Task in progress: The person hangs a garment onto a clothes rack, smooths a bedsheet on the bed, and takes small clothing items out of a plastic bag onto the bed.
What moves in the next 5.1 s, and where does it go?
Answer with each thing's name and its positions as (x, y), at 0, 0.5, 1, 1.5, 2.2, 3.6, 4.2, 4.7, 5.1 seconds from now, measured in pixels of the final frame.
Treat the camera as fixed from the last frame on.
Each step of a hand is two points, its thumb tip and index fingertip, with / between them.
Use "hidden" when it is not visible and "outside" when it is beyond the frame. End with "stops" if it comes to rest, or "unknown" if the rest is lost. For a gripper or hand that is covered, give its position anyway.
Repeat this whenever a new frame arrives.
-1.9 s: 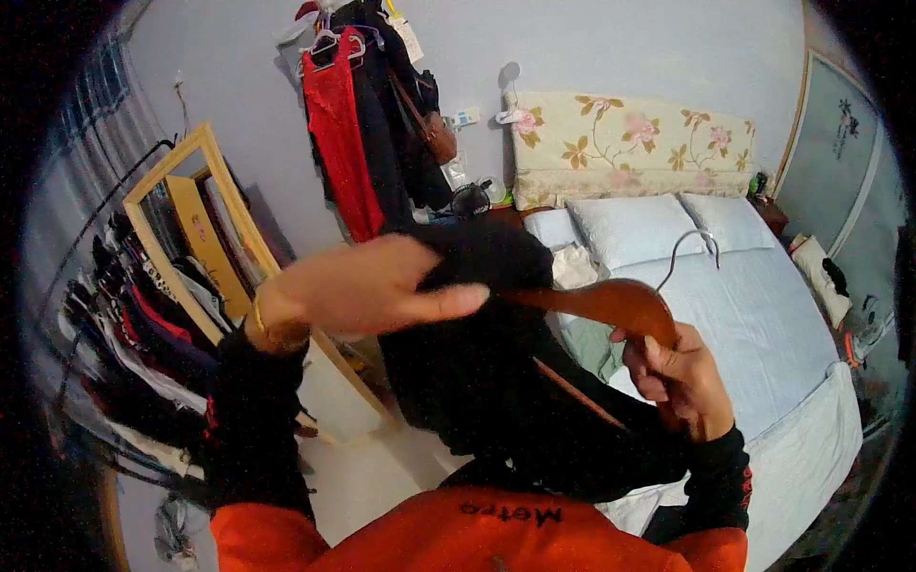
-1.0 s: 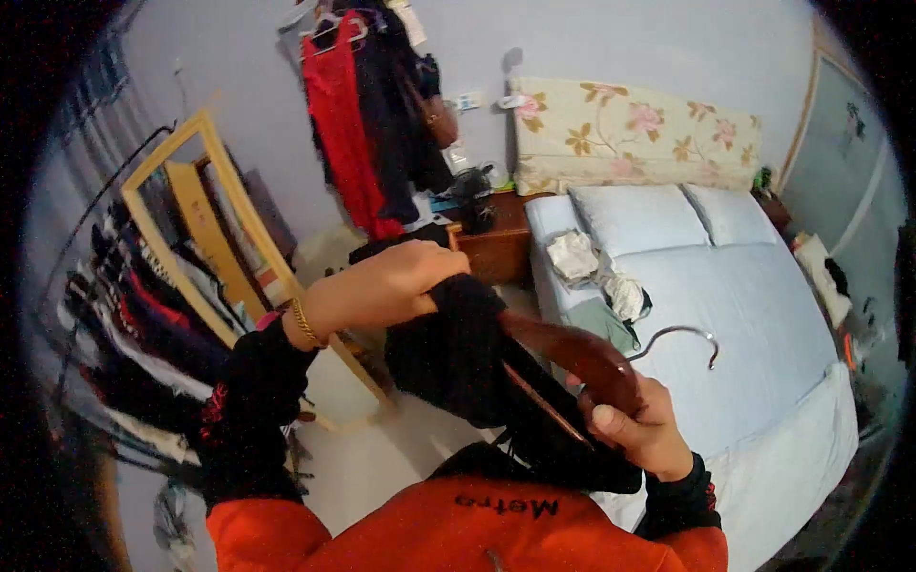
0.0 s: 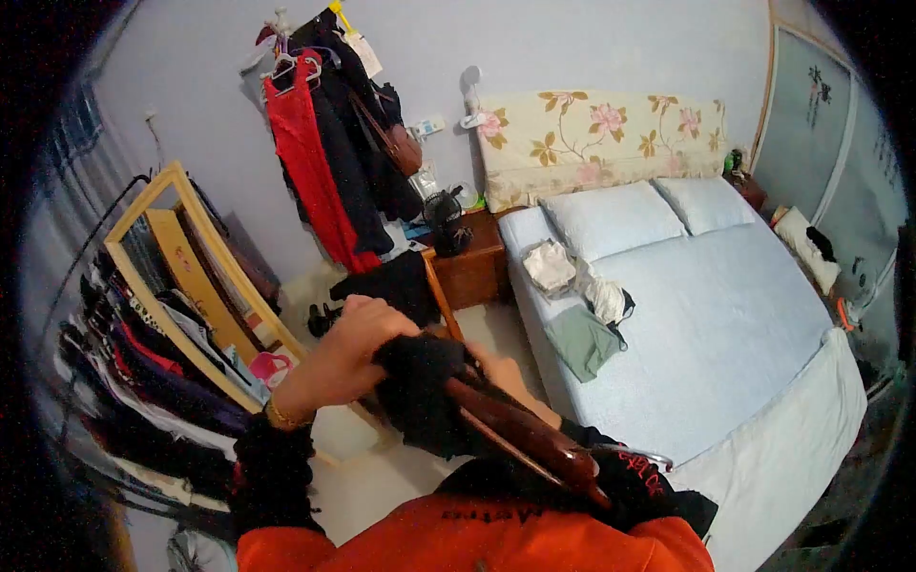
black jacket: (429, 400) (432, 419) (494, 421) (478, 430) (480, 411) (553, 387) (478, 350) (482, 379) (467, 372)
brown wooden hanger: (555, 450) (553, 461) (502, 494) (488, 496) (474, 501) (458, 321) (451, 238) (511, 287) (535, 275)
left hand: (380, 359)/(413, 336) (383, 373)/(411, 347) (390, 384)/(392, 361) (391, 381)/(390, 363) (380, 399)/(371, 376) (336, 337)/(344, 309) (343, 312)/(339, 281) (405, 325)/(403, 297) (392, 327)/(390, 298)
right hand: (458, 383)/(457, 348) (452, 398)/(453, 367) (502, 405)/(483, 352) (451, 377)/(443, 356) (545, 344)/(540, 327) (690, 332)/(681, 342) (606, 388)/(608, 359) (507, 287)/(508, 266) (568, 177)/(553, 209)

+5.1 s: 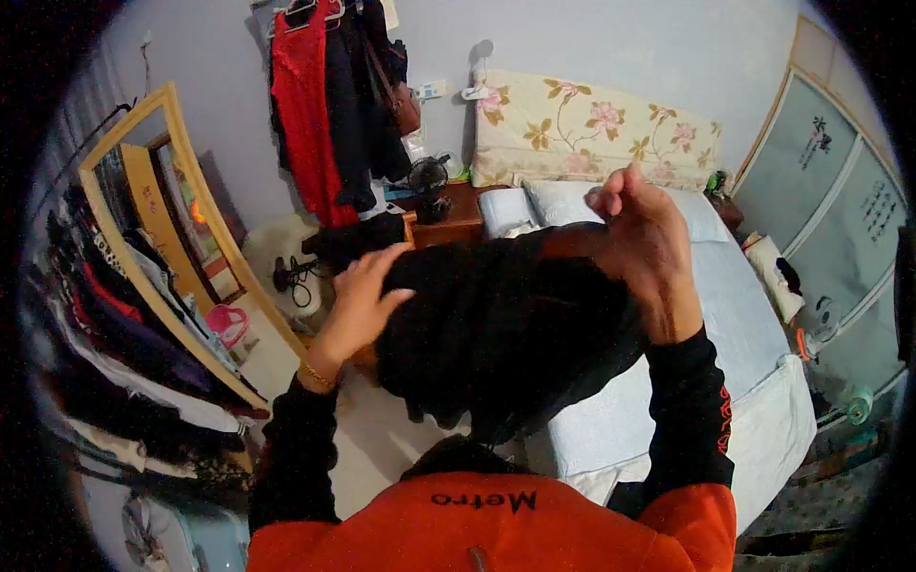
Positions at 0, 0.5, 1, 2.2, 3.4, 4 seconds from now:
black jacket: (494, 336) (508, 326) (527, 330) (504, 293) (518, 295) (523, 307)
brown wooden hanger: (587, 246) (581, 241) (568, 247) (523, 198) (612, 150) (620, 189)
left hand: (399, 283)/(402, 251) (383, 250)/(376, 233) (508, 271)/(499, 243) (575, 319)/(561, 294) (388, 263)/(383, 250) (421, 353)/(436, 339)
right hand: (635, 163)/(616, 188) (637, 154)/(609, 190) (591, 206)/(586, 216) (531, 204)/(522, 202) (626, 152)/(610, 133) (636, 198)/(622, 174)

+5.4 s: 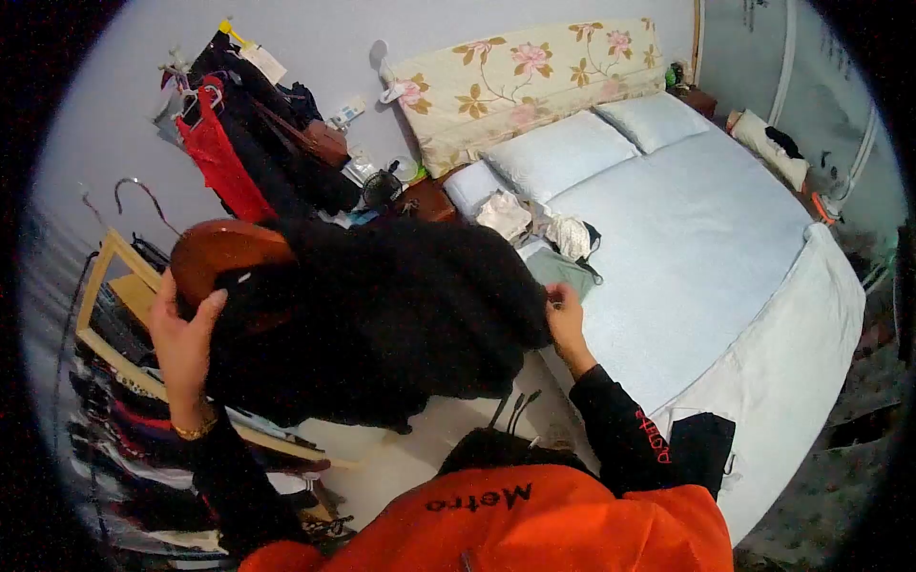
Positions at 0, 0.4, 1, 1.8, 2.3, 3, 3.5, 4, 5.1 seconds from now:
black jacket: (386, 322) (366, 352) (360, 385) (300, 454) (314, 475) (260, 547) (214, 544) (211, 528) (200, 536)
brown wooden hanger: (218, 249) (226, 290) (300, 294) (220, 395) (261, 433) (209, 527) (186, 527) (188, 508) (168, 510)
cream patterned garment on a light blue hanger: (195, 542) (195, 542) (195, 542) (195, 542) (195, 542) (189, 550) (184, 544) (181, 559) (179, 543)
dark garment with red collar on a white hanger: hidden hidden hidden (172, 510) (172, 510) (172, 510) (172, 510) (156, 522) (131, 532)
left hand: (215, 293)/(195, 251) (223, 335)/(204, 303) (276, 334)/(253, 308) (242, 426)/(212, 381) (245, 517)/(229, 504) (126, 527)/(123, 525) (120, 525)/(116, 528) (110, 507)/(102, 508) (116, 524)/(112, 527)
right hand: (548, 295)/(546, 291) (496, 364)/(485, 366) (633, 268)/(633, 252) (332, 387)/(339, 375) (325, 422)/(318, 401) (247, 518)/(242, 505) (200, 510)/(192, 502) (202, 494)/(195, 480) (184, 505)/(179, 495)

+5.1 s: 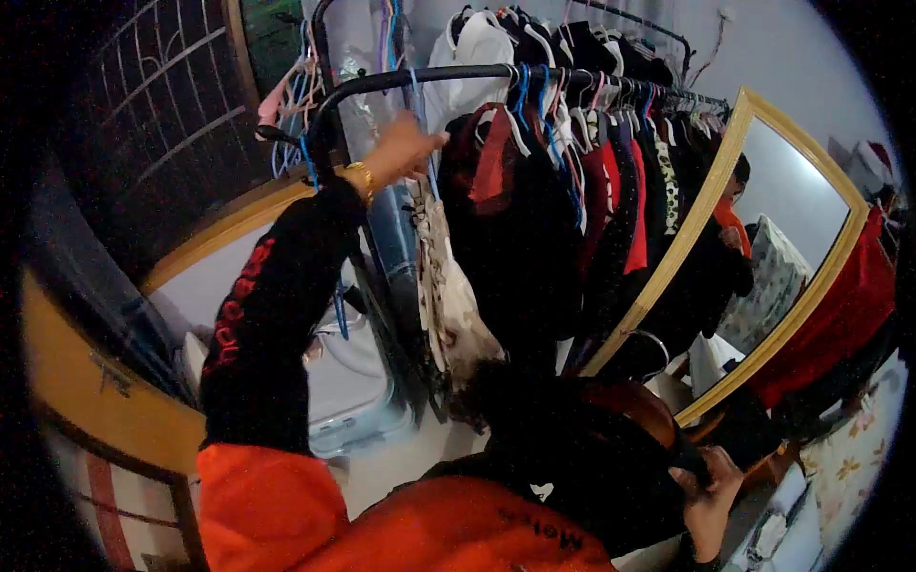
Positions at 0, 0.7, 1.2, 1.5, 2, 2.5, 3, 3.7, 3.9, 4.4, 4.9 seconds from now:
black jacket: (580, 450) (581, 455) (590, 424) (592, 397) (500, 290) (459, 254) (467, 247) (441, 249) (440, 246) (430, 249) (440, 264)
brown wooden hanger: (641, 405) (615, 418) (644, 318) (635, 277) (479, 127) (449, 125) stops
cream patterned garment on a light blue hanger: (451, 293) (404, 291) (365, 219) stops
left hand: (416, 124)/(402, 113) (370, 127)/(364, 132) (506, 341)/(519, 293) (516, 307)/(497, 280) (440, 247)/(415, 226) (440, 206)/(411, 192) (449, 212)/(437, 206) (419, 209)/(413, 206) (411, 203)/(407, 204) (410, 211)/(407, 205) (413, 213)/(410, 206)
right hand: (679, 469)/(699, 462) (667, 473)/(687, 459) (688, 410)/(707, 399) (676, 390)/(688, 376) (535, 198)/(558, 200) (472, 208)/(487, 193) (471, 247)/(503, 234) (445, 227)/(457, 221) (437, 251)/(452, 236) (420, 238)/(413, 217) (459, 231)/(460, 224)

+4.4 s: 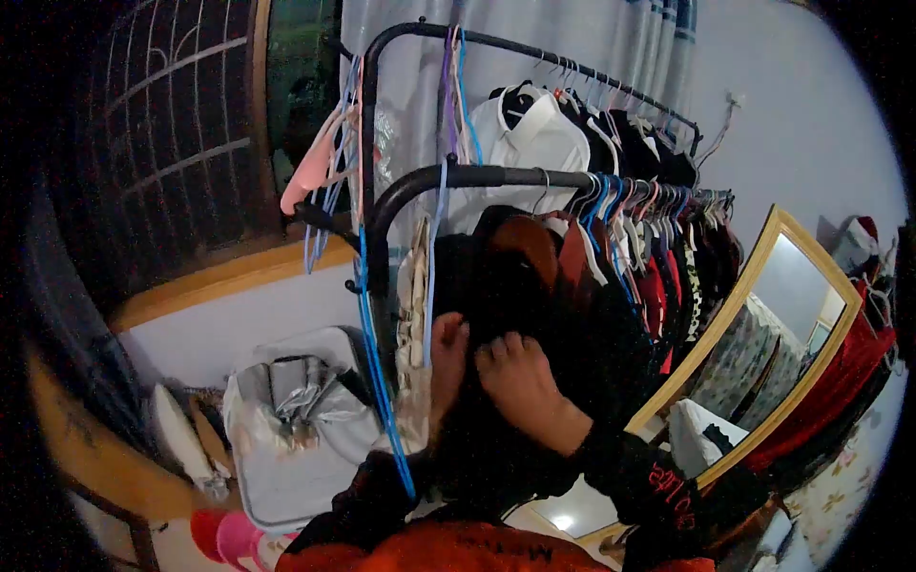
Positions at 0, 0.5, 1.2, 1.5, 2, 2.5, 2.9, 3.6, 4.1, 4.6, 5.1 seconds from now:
black jacket: (494, 379) (495, 388) (512, 386) (510, 388) (509, 384) (509, 387) (511, 389) stops
right hand: (491, 372)/(484, 347) (519, 356)/(518, 346) (487, 326)/(490, 315) (484, 327)/(489, 316) (485, 323)/(487, 313) (483, 316)/(483, 307) (486, 316)/(486, 308) (484, 321)/(490, 308) (485, 315)/(484, 308) (483, 311)/(478, 301) (483, 321)/(478, 310)

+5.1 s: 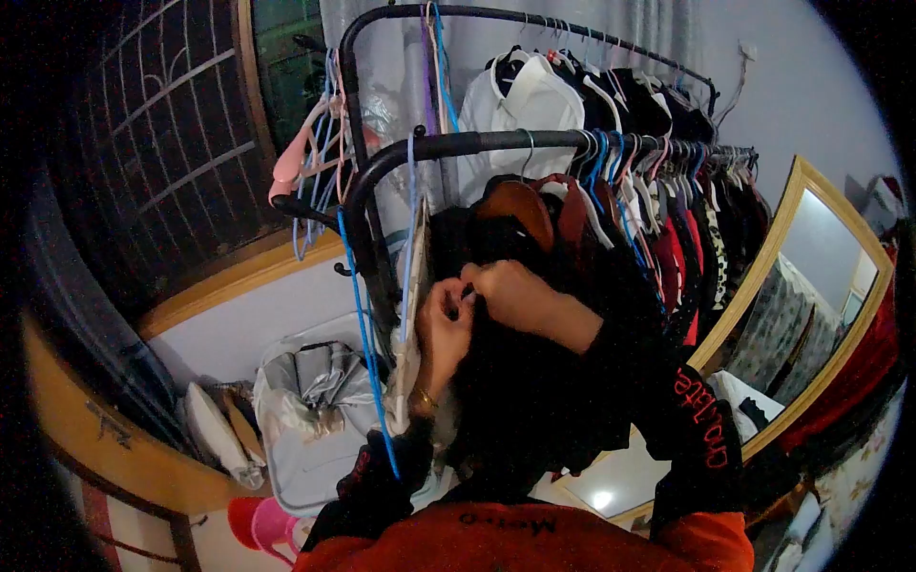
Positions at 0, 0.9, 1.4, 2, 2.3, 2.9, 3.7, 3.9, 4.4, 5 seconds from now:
right hand: (480, 295)/(474, 284) (486, 291)/(476, 281) (510, 311)/(507, 298) (483, 295)/(490, 290) (489, 292)/(490, 285) (486, 294)/(480, 286) (488, 299)/(478, 287) (475, 296)/(471, 284) (480, 292)/(475, 280) (483, 290)/(479, 268)

